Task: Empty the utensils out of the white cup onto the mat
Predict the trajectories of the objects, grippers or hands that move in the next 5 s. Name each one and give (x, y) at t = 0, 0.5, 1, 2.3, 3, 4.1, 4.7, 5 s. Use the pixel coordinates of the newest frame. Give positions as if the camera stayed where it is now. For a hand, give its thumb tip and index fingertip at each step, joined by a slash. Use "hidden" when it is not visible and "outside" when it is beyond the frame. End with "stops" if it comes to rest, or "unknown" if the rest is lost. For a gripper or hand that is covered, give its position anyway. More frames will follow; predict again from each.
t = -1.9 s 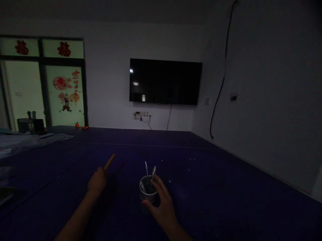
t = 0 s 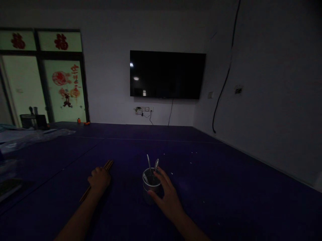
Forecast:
right hand: (151, 192)/(153, 173) (151, 192)/(153, 173) (151, 192)/(153, 173) (151, 192)/(152, 173) (151, 192)/(152, 173) (150, 193)/(150, 184) stops

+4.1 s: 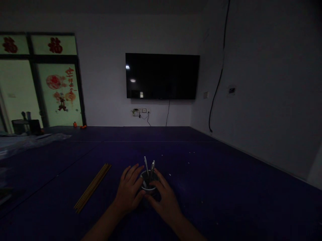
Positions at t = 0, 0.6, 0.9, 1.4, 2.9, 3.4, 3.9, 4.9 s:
bunch of metal and white spoons: (149, 174) (149, 175) (149, 175) (149, 175) (151, 176) (151, 176) (151, 175) (103, 173)
left hand: (145, 192)/(146, 179) (143, 180)/(150, 177) (141, 175)/(150, 173) (148, 172)/(150, 164) (152, 176)/(151, 173) (154, 177)/(153, 174) (154, 167)/(152, 167) (106, 161)/(107, 162)
right hand: (148, 196)/(147, 186) (147, 195)/(148, 186) (146, 195)/(148, 187) (146, 194)/(147, 186) (148, 194)/(148, 183) (148, 193)/(147, 183) (150, 192)/(148, 181) (150, 193)/(148, 179)

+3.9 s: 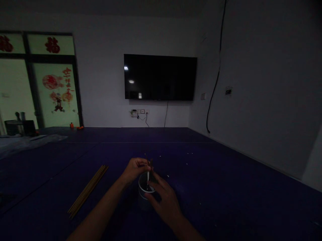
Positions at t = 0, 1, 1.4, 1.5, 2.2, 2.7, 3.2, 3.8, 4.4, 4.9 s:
white cup: (147, 191) (147, 191) (147, 191) (147, 191) (147, 191) (147, 191) (147, 191) (149, 186) (127, 166) (121, 163)
bunch of metal and white spoons: (149, 176) (99, 175) (101, 179) (102, 180) (105, 186) stops
left hand: (152, 169)/(150, 168) (104, 163)/(104, 163) (108, 167)/(108, 168) (108, 168)/(110, 170) (106, 172)/(108, 173) (109, 174)/(107, 174) (120, 167)/(118, 167) (148, 201)/(139, 167) (132, 168)/(118, 156) (126, 165)/(110, 156)
right hand: (148, 194)/(146, 182) (148, 195)/(146, 180) (148, 195)/(146, 181) (148, 195)/(146, 181) (148, 195)/(146, 181) (148, 195)/(146, 181) (148, 194)/(149, 175) (149, 190)/(152, 171) stops

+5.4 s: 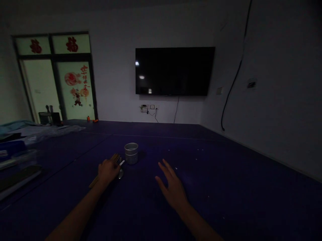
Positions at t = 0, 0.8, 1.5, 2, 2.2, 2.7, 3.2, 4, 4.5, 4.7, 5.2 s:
bunch of metal and white spoons: (119, 169) (120, 168) (122, 165) (116, 164) (114, 164) (113, 165) (117, 165) (121, 165) (117, 168) (118, 167) (120, 165)
left hand: (118, 166)/(117, 169) (118, 168)/(118, 170) (127, 172)/(121, 172) (116, 167)/(114, 169) (113, 168)/(111, 169) (113, 164)/(111, 166) unknown
right hand: (157, 178)/(157, 163) (158, 178)/(158, 165) (157, 179)/(156, 166) (156, 180)/(156, 167) (156, 180)/(155, 168) (156, 181)/(155, 168) (155, 181)/(154, 169) stops

